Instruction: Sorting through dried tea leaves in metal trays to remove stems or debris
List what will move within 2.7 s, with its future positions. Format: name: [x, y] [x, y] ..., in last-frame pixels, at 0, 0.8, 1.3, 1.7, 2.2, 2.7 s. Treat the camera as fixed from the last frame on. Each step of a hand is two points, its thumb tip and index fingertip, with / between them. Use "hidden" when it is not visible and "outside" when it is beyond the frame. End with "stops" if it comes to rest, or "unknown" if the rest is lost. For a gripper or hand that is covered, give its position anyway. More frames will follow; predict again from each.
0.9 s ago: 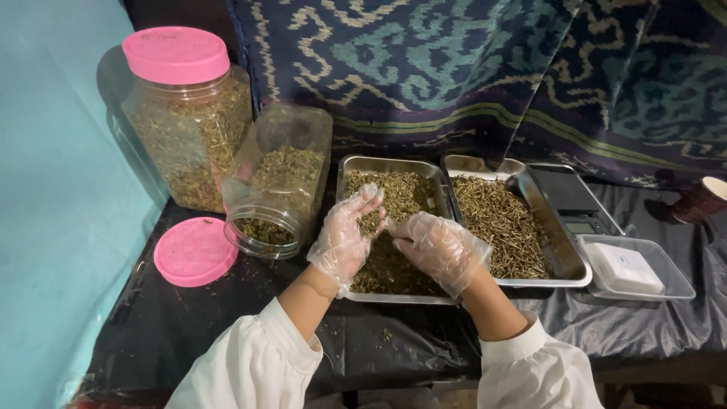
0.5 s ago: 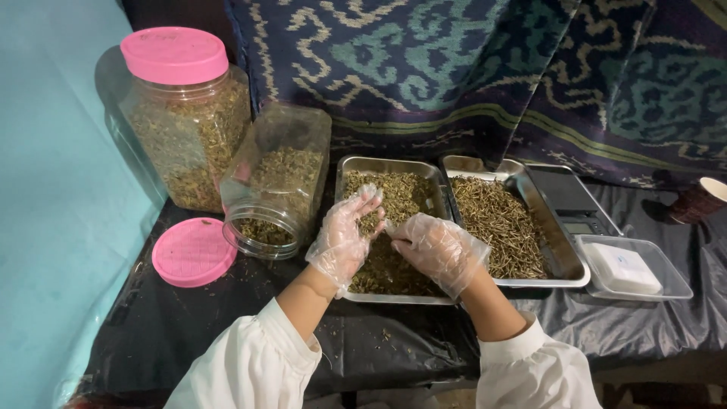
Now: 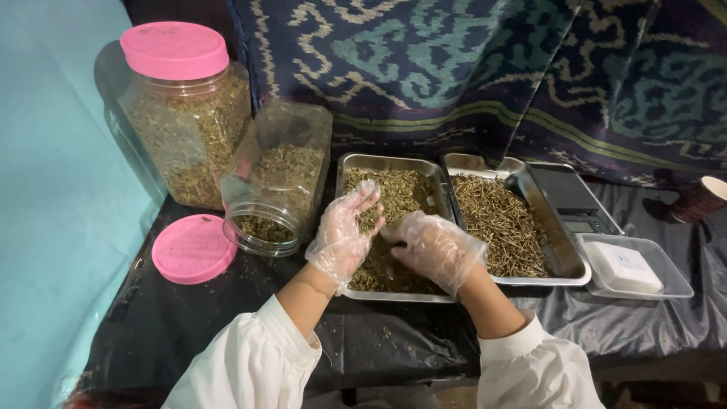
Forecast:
right hand: [396, 252]/[393, 243] [386, 263]/[386, 254] [386, 261]/[388, 249] [381, 262]/[387, 249] [384, 262]/[388, 250] [390, 258]/[386, 249]

